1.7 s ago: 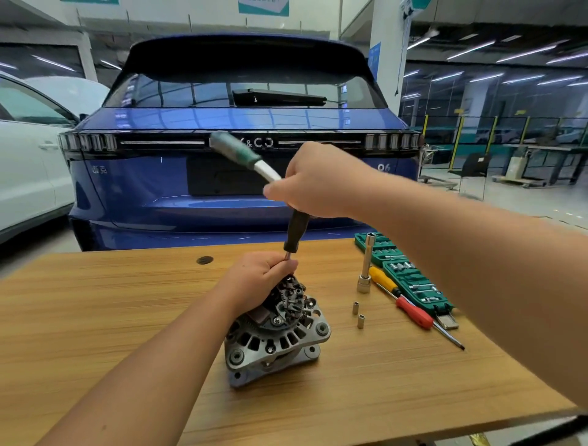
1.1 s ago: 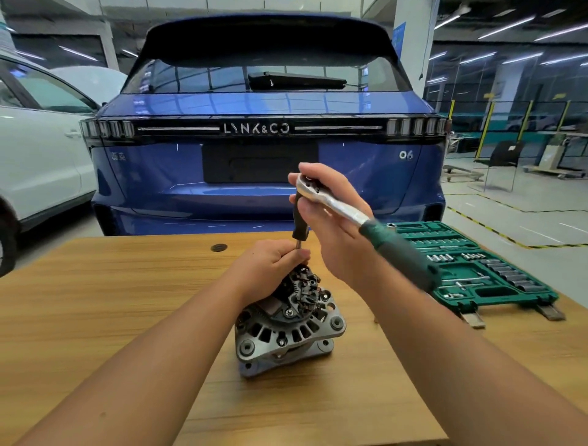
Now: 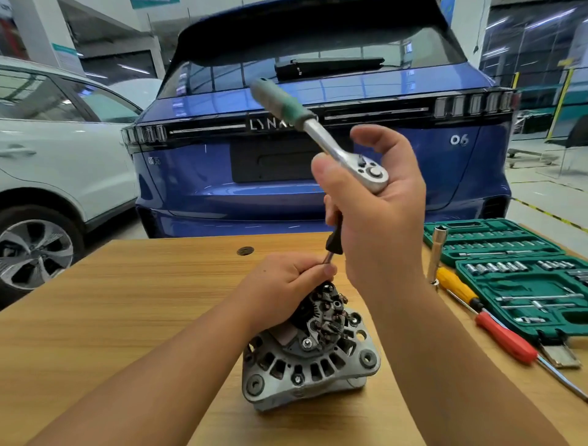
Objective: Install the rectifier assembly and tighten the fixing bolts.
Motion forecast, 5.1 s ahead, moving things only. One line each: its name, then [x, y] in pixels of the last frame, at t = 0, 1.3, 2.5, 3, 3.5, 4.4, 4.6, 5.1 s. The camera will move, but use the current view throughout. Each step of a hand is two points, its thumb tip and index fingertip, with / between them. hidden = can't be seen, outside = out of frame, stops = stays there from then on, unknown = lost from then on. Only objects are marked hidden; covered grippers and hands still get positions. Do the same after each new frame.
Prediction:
ratchet wrench with green handle: [309, 124] [368, 257] [392, 138] [296, 282] [366, 127] [343, 123] [408, 137] [406, 235]
black-handled socket driver: [336, 239] [321, 234] [341, 233] [321, 249] [342, 229] [337, 234] [328, 232] [326, 226]
left hand: [330, 261]/[330, 282] [334, 263]/[332, 281] [322, 243]/[338, 276] [314, 256]/[329, 272] [329, 262]/[336, 271] [325, 250]/[336, 274] [324, 247]/[331, 276] [321, 246]/[332, 275]
right hand: [321, 165]/[350, 141] [335, 187]/[300, 147] [330, 163]/[331, 162] [295, 218]/[276, 171] [331, 165]/[332, 155] [320, 165]/[325, 156] [315, 188]/[318, 133] [354, 169]/[309, 131]

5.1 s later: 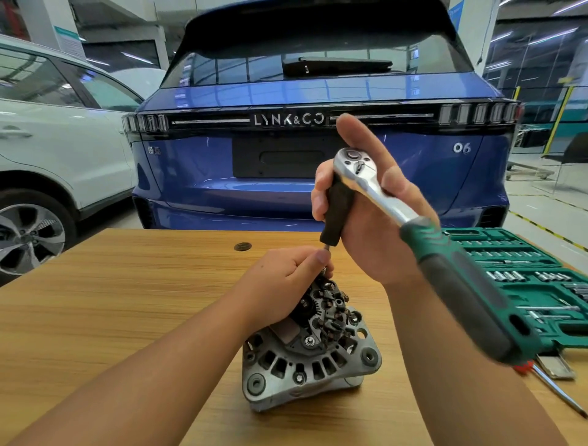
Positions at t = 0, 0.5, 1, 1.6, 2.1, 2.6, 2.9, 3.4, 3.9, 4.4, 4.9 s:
ratchet wrench with green handle: [421, 235] [400, 134] [384, 248] [415, 128] [368, 259] [394, 131] [409, 229] [332, 116] [402, 247] [427, 142] [383, 249]
black-handled socket driver: [334, 223] [347, 227] [333, 228] [340, 232] [330, 231] [339, 234] [330, 230] [346, 231] [327, 228] [338, 227] [330, 228]
left hand: [326, 243]/[335, 274] [328, 251]/[335, 276] [333, 258]/[342, 282] [330, 252]/[333, 277] [339, 260]/[350, 275] [328, 252]/[332, 276] [329, 247]/[335, 274] [331, 250]/[336, 277] [329, 239]/[338, 277] [330, 246]/[334, 277] [327, 254]/[342, 285]
right hand: [373, 164]/[326, 124] [340, 163]/[342, 142] [346, 197]/[326, 138] [325, 178]/[331, 136] [330, 207]/[315, 133] [324, 169]/[332, 151] [319, 189]/[329, 133] [338, 156]/[340, 156] [345, 190]/[315, 135] [327, 168]/[334, 138] [354, 160]/[315, 125]

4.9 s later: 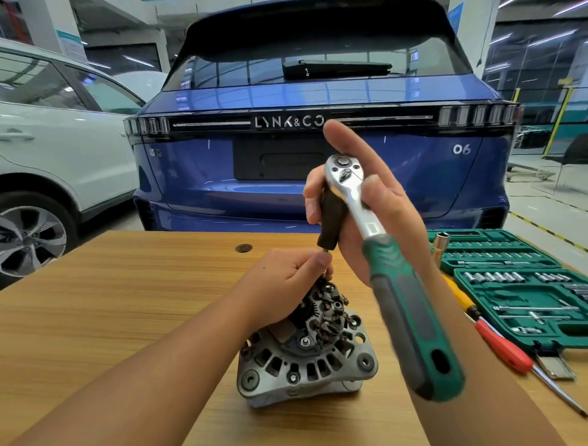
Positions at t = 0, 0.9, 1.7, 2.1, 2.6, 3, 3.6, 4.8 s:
ratchet wrench with green handle: [382, 250] [422, 236] [383, 123] [409, 241] [269, 154] [395, 127] [431, 254] [441, 238]
left hand: [328, 255]/[343, 286] [327, 243]/[331, 277] [334, 241]/[336, 277] [331, 243]/[336, 274] [342, 239]/[346, 279] [336, 239]/[345, 278] [338, 242]/[337, 274] [338, 240]/[338, 273]
right hand: [353, 162]/[315, 128] [370, 167]/[320, 124] [315, 199]/[324, 156] [344, 190]/[320, 134] [318, 165]/[322, 153] [314, 200]/[328, 155] [372, 167]/[321, 147] [384, 159]/[322, 144]

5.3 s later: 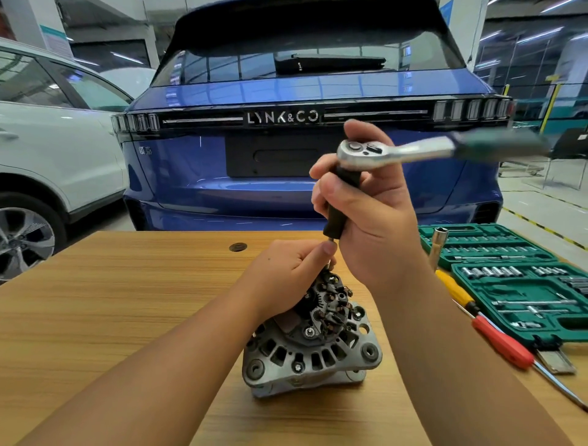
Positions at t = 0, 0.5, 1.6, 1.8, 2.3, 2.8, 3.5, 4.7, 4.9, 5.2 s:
ratchet wrench with green handle: [448, 145] [405, 251] [403, 236] [330, 109] [350, 233] [363, 112] [403, 241] [358, 233] [358, 110] [459, 212]
black-handled socket driver: [336, 221] [337, 222] [333, 222] [340, 229] [330, 219] [342, 223] [337, 221] [336, 220] [348, 225] [340, 222]
left hand: [335, 235]/[346, 274] [337, 233]/[339, 277] [333, 235]/[339, 275] [337, 239]/[329, 277] [329, 230]/[323, 258] [336, 236]/[341, 270] [337, 236]/[340, 273] [335, 241]/[331, 266] [337, 240]/[334, 268] [338, 241]/[329, 276]
right hand: [317, 184]/[334, 134] [367, 155]/[315, 140] [362, 149]/[319, 122] [331, 153]/[331, 153] [344, 178]/[334, 120] [324, 165]/[325, 144] [362, 160]/[323, 126] [363, 152]/[333, 131] [336, 152]/[340, 154] [324, 179]/[343, 128]

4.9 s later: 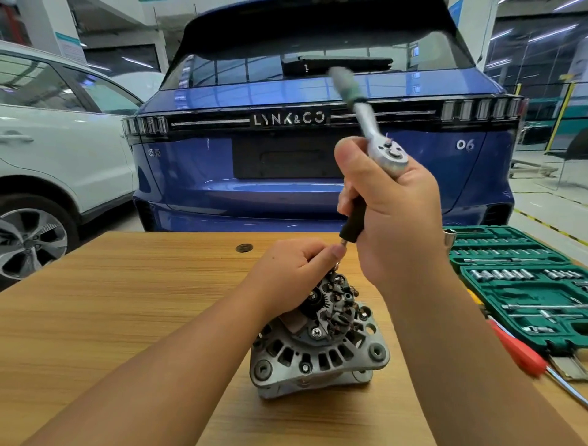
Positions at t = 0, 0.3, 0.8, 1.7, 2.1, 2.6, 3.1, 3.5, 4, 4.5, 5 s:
ratchet wrench with green handle: [362, 110] [465, 212] [358, 236] [444, 228] [397, 120] [478, 228] [478, 230] [498, 187] [454, 285] [516, 393] [422, 423]
black-handled socket driver: [353, 225] [344, 223] [338, 221] [343, 219] [357, 225] [346, 229] [342, 233] [364, 225] [322, 247] [302, 300] [258, 313]
left hand: [342, 240]/[339, 269] [342, 242]/[334, 276] [340, 244]/[340, 267] [341, 238]/[336, 270] [341, 242]/[335, 270] [342, 238]/[332, 271] [318, 224]/[346, 250] [319, 231]/[344, 262] [345, 269]/[328, 291] [357, 311]/[357, 339] [294, 318]/[303, 323]
right hand: [340, 152]/[344, 154] [328, 179]/[347, 128] [361, 151]/[334, 125] [389, 169]/[340, 117] [347, 151]/[349, 147] [344, 157]/[352, 136] [341, 157]/[350, 140] [378, 127]/[393, 120] [322, 177]/[335, 161] [298, 235]/[318, 212] [321, 290]/[274, 287]

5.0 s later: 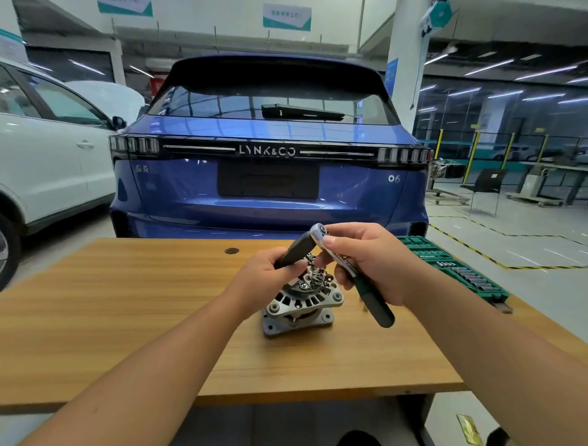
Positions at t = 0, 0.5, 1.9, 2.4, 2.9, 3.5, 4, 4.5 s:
ratchet wrench with green handle: [356, 275] [374, 287] [395, 306] hidden hidden hidden [417, 315] hidden
black-handled socket driver: [291, 256] [306, 264] [363, 284] [369, 289] [381, 294] [385, 302] [439, 283] [402, 312]
left hand: [304, 260]/[304, 269] [315, 275]/[308, 285] [373, 297]/[368, 303] [361, 303]/[365, 310] [377, 304]/[383, 316] [376, 309]/[372, 333] [356, 326]/[351, 347] [376, 333]/[372, 326]
right hand: [322, 239]/[307, 236] [340, 245]/[325, 249] [402, 318]/[387, 304] [396, 306]/[390, 298] [389, 261]/[378, 268] [403, 267]/[388, 277] [457, 259]/[444, 267] [385, 299]/[398, 306]

